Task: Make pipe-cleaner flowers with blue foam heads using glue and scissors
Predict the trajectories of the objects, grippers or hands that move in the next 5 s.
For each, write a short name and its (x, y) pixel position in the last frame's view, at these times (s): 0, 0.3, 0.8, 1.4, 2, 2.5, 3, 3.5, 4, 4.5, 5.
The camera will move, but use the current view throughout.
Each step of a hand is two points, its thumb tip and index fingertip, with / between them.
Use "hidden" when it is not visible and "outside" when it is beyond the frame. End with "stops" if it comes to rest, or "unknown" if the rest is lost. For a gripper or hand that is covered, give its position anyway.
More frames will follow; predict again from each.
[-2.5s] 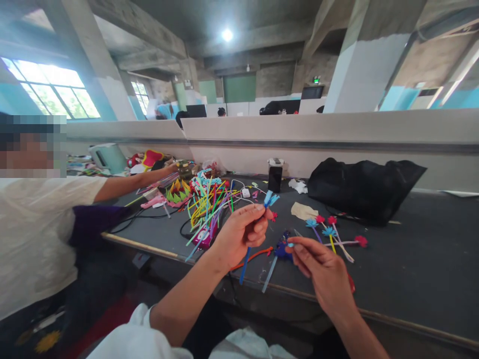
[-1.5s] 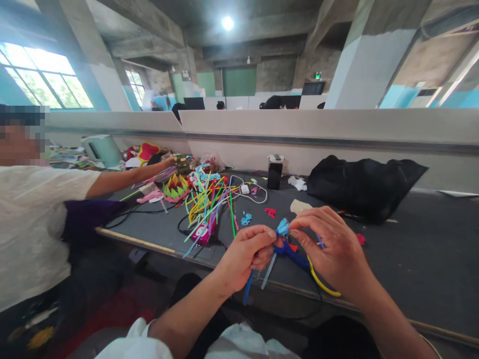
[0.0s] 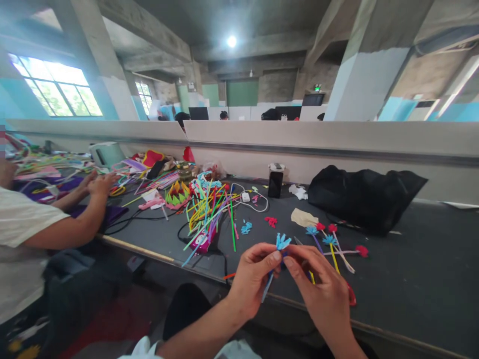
light blue flower on dark blue pipe-cleaner stem: (280, 249) (286, 254) (272, 240) (293, 249) (296, 255) (295, 259) (290, 256) (285, 253) (289, 253) (287, 254) (300, 251)
left hand: (281, 255)/(279, 253) (286, 261)/(281, 264) (272, 243)/(274, 250) (292, 255)/(293, 270) (284, 255)/(288, 249) (297, 264)/(303, 259) (293, 257)/(297, 247) (286, 247)/(292, 241) (280, 238)/(296, 245) (286, 244)/(296, 246) (271, 246)/(271, 258)
right hand: (290, 261)/(288, 252) (290, 261)/(286, 259) (291, 301)/(293, 326) (294, 259)/(288, 255) (296, 259)/(292, 261) (294, 266)/(290, 269) (289, 261)/(285, 265) (285, 263)/(282, 264) (289, 262)/(285, 265) (287, 263)/(284, 265) (300, 261)/(298, 260)

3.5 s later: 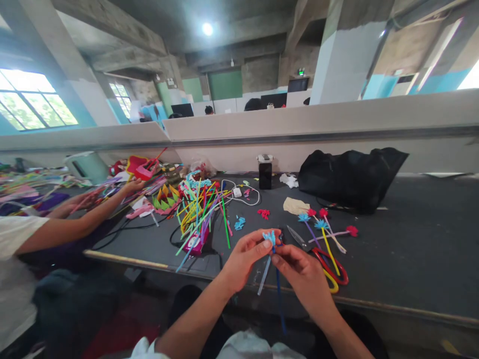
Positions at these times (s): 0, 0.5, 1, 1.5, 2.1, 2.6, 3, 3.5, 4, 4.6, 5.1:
light blue flower on dark blue pipe-cleaner stem: (273, 248) (276, 248) (275, 249) (289, 244) (298, 246) (286, 245) (294, 241) (291, 233) (271, 244) (264, 241) (268, 244)
left hand: (272, 243)/(279, 235) (266, 235)/(282, 239) (272, 240)/(283, 240) (260, 243)/(261, 254) (261, 248)/(262, 249) (284, 244)/(287, 241) (240, 254)/(238, 272) (180, 265)/(180, 253) (274, 252)/(277, 248) (264, 246)/(268, 247) (263, 253)/(272, 246)
right hand: (274, 258)/(272, 259) (277, 257)/(275, 260) (276, 258)/(274, 260) (288, 253)/(288, 252) (296, 255)/(296, 255) (287, 256)/(284, 257) (294, 249)/(293, 250) (289, 241)/(289, 240) (272, 254)/(272, 253) (285, 253)/(282, 242) (283, 251)/(278, 240)

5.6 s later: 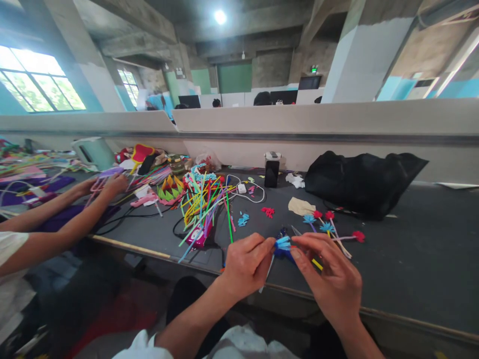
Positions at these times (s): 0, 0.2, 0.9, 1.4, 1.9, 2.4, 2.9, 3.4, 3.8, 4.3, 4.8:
light blue flower on dark blue pipe-cleaner stem: (278, 244) (280, 246) (281, 249) (282, 252) (281, 253) (284, 256) (285, 256) (290, 282) (282, 303) (282, 303) (254, 236)
left hand: (270, 253)/(278, 242) (270, 254)/(278, 243) (272, 258)/(279, 245) (273, 261)/(280, 249) (272, 261)/(279, 250) (276, 264)/(281, 252) (275, 264)/(282, 253) (280, 288)/(288, 273) (281, 322)/(291, 338) (284, 317)/(288, 335) (257, 240)/(266, 241)
right hand: (296, 252)/(294, 243) (292, 250)/(293, 246) (294, 254)/(296, 252) (293, 251)/(295, 258) (291, 252)/(293, 260) (296, 253)/(299, 261) (297, 254)/(298, 262) unknown

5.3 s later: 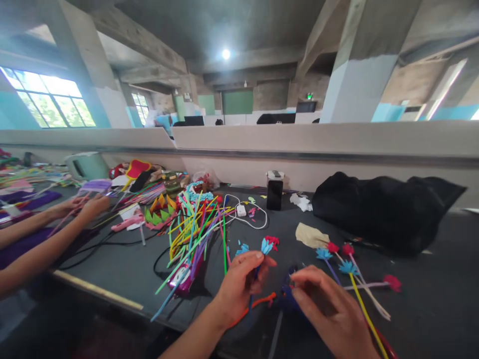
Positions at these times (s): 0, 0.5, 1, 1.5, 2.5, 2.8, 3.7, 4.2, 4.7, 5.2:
light blue flower on dark blue pipe-cleaner stem: (263, 254) (281, 280) (279, 279) (252, 254) (261, 258) (268, 265) (271, 268) (268, 266) (269, 266) (272, 267)
blue hot glue gun: (291, 297) (291, 297) (291, 297) (291, 297) (306, 302) (314, 304) (313, 302) (313, 304) stops
left hand: (264, 256)/(275, 266) (278, 280)/(287, 298) (277, 281)/(284, 291) (254, 257)/(256, 261) (262, 263)/(263, 267) (269, 270)/(271, 276) (273, 273)/(270, 280) stops
right hand: (297, 293)/(294, 289) (295, 284)/(292, 276) (296, 283)/(295, 280) (308, 311)/(311, 286) unknown

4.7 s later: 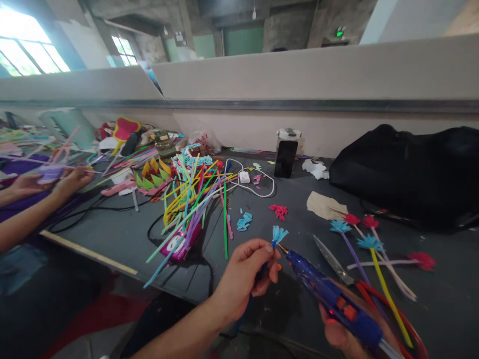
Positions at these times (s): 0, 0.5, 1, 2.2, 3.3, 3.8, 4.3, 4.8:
light blue flower on dark blue pipe-cleaner stem: (275, 243) (278, 244) (275, 244) (274, 245) (223, 216) (245, 227) (255, 228) (261, 232)
blue hot glue gun: (335, 297) (335, 299) (334, 298) (321, 297) (308, 294) stops
pile of light blue petal pieces: (244, 221) (244, 221) (244, 221) (244, 221) (244, 221) (257, 251) hidden hidden
left hand: (274, 247)/(278, 258) (278, 249)/(279, 259) (274, 250)/(275, 258) (270, 251)/(272, 260) (224, 223)/(226, 223) (243, 232)/(251, 237) (256, 235)/(260, 239) (264, 240)/(260, 248)
right hand: (330, 328)/(330, 329) (332, 326)/(328, 329) (320, 326)/(330, 329) (307, 323)/(314, 307) unknown

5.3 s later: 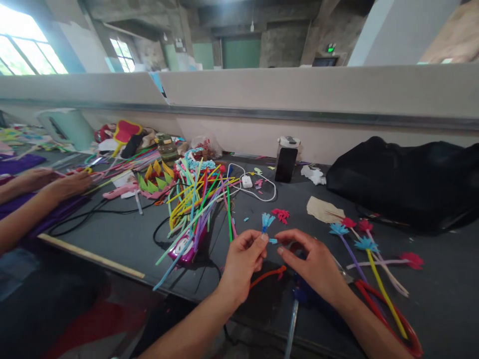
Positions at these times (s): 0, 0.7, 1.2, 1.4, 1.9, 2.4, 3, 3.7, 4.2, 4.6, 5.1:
light blue flower on dark blue pipe-cleaner stem: (265, 229) (275, 235) (288, 242) (291, 247) (291, 249) (292, 249) (292, 250) (283, 241) (293, 251) stops
small light blue petal piece: (273, 241) (296, 248) (298, 244) (298, 243) (296, 243) (295, 243) (294, 243) hidden hidden hidden hidden
left hand: (270, 235)/(266, 246) (280, 241)/(284, 248) (292, 249)/(293, 255) (294, 252)/(295, 259) (296, 254)/(295, 259) (296, 255)/(296, 260) (296, 255)/(297, 261) (286, 246)/(291, 253) (295, 255)/(299, 264) (295, 257)/(300, 265) (293, 254)/(298, 264)
right hand: (280, 249)/(275, 242) (299, 250)/(289, 246) (306, 245)/(304, 245) (304, 245)/(303, 244) (302, 244)/(301, 244) (302, 244)/(301, 244) (301, 243)/(301, 245) (314, 239)/(308, 232) (306, 248)/(299, 242) (306, 246)/(301, 245) (310, 246)/(302, 239)

